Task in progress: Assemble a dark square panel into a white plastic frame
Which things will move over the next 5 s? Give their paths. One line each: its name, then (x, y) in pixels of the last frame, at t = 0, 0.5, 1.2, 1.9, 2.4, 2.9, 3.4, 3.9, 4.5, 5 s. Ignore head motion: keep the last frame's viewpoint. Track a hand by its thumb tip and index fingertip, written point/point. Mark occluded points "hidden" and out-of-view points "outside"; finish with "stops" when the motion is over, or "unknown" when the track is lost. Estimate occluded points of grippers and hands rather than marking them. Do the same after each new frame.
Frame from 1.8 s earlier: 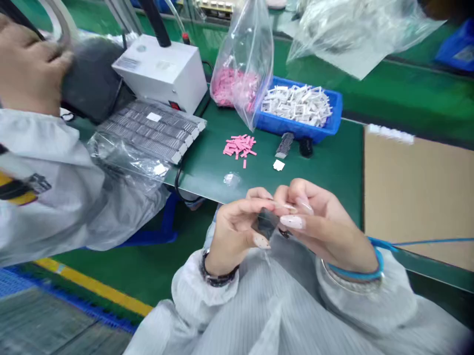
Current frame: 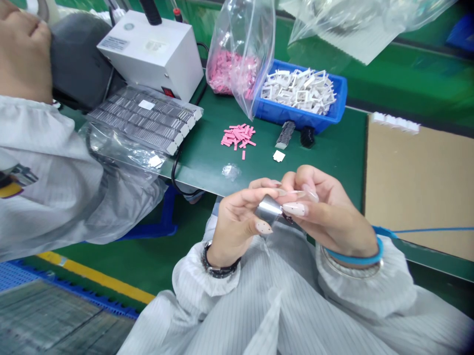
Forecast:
dark square panel: (269, 210) (268, 209) (266, 206) (268, 205) (267, 205) stops
left hand: (272, 231)/(277, 199) (270, 229)/(274, 199) (266, 228)/(274, 196) (270, 226)/(274, 193) (268, 223)/(274, 193) (259, 213)/(259, 197) (259, 209)/(261, 197) (260, 204)/(258, 200) stops
right hand: (286, 207)/(312, 202) (284, 205)/(309, 201) (281, 203)/(306, 201) (283, 205)/(308, 201) (283, 204)/(307, 200) (282, 204)/(305, 200) (279, 204)/(303, 203) (280, 203)/(300, 200) (280, 202)/(302, 201) (275, 203)/(300, 203)

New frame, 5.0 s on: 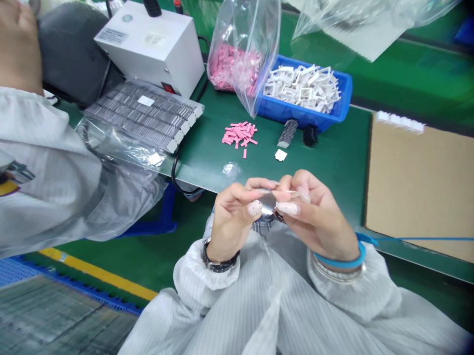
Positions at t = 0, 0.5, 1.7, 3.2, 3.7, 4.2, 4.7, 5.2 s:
dark square panel: (267, 204) (263, 201) (212, 201) (78, 198) (36, 200) (34, 199) (10, 289) outside
white plastic frame: hidden hidden hidden (301, 88) (278, 94) (202, 159) (49, 200) (66, 183)
left hand: (260, 206)/(259, 202) (256, 207)/(260, 200) (200, 197)/(210, 188) (69, 201)/(72, 194) (53, 193)/(46, 193) (54, 194)/(49, 197) (25, 286)/(23, 279) outside
right hand: (278, 205)/(304, 204) (262, 213)/(272, 203) (229, 157)/(234, 158) (297, 90)/(309, 84) (274, 105)/(276, 81) (202, 168)/(190, 154) (27, 210)/(39, 197) (55, 190)/(58, 171)

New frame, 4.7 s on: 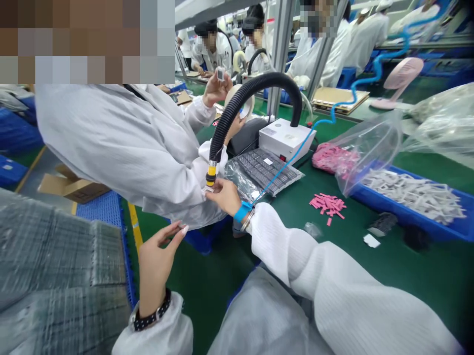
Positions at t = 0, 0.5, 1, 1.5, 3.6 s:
dark square panel: (180, 226) (199, 237) (178, 240) (181, 243) hidden
white plastic frame: (209, 190) (220, 186) hidden hidden hidden
left hand: (187, 228)/(182, 224) (196, 245)/(197, 229) (179, 241)/(178, 232) (178, 249)/(177, 233) (148, 338)/(151, 326)
right hand: (202, 191)/(206, 187) (216, 187)/(220, 178) (247, 251)/(246, 251) (269, 260)/(262, 255) (186, 244)/(190, 244)

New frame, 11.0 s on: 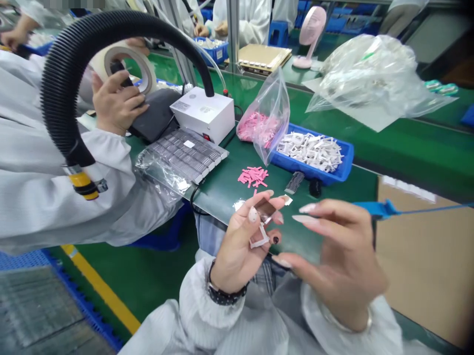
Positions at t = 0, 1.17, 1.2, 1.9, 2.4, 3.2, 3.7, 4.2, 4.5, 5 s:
dark square panel: (265, 209) (332, 242) (336, 242) (344, 233) (332, 231) (317, 229) (294, 236) (303, 230) (304, 229) (292, 230)
white plastic frame: (258, 236) (252, 235) (252, 236) (264, 228) (269, 227) (265, 226) (269, 235) (268, 230) stops
left hand: (256, 210)/(266, 197) (253, 210)/(264, 207) (253, 213)/(263, 208) (269, 224)/(267, 213) (271, 220)/(274, 215) (260, 222)/(266, 210) (261, 233)/(272, 219) (257, 220)/(266, 219) (264, 229)/(268, 214) (262, 225)/(265, 221)
right hand: (276, 251)/(296, 228) (329, 269)/(324, 237) (337, 269)/(328, 237) (359, 256)/(340, 221) (354, 249)/(333, 219) (327, 247)/(321, 221) (294, 253)/(301, 226) (304, 248)/(312, 223) (304, 244)/(312, 222) (292, 246)/(300, 224)

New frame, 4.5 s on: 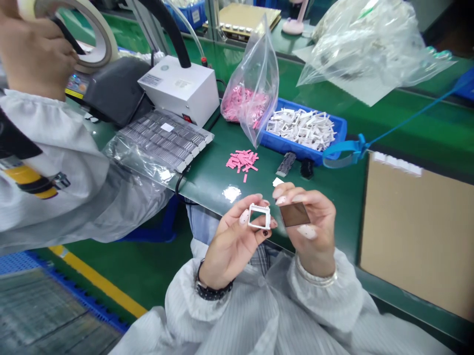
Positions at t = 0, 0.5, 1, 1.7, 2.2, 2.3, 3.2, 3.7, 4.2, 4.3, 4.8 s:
dark square panel: (295, 214) (282, 216) (279, 215) (286, 220) (270, 223) (267, 223) (258, 215) (253, 212) (235, 212) (237, 212) (242, 214)
white plastic frame: (259, 217) (259, 216) (261, 217) (257, 214) (262, 222) (263, 224) (258, 216) (253, 213) (235, 212) (237, 212) (242, 215)
left hand: (252, 217)/(256, 199) (250, 212)/(253, 207) (263, 219)/(264, 204) (262, 227)/(258, 198) (251, 215)/(269, 207) (252, 215)/(272, 210) (248, 207)/(264, 212) (240, 204)/(258, 205) (223, 210)/(246, 201) (225, 210)/(248, 201) (231, 211)/(253, 206)
right hand: (296, 230)/(304, 206) (282, 233)/(291, 208) (280, 230)/(286, 206) (291, 238)/(292, 211) (272, 239)/(276, 214) (268, 238)/(271, 214) (258, 224)/(259, 210) (262, 220)/(264, 197) (271, 186)/(278, 182) stops

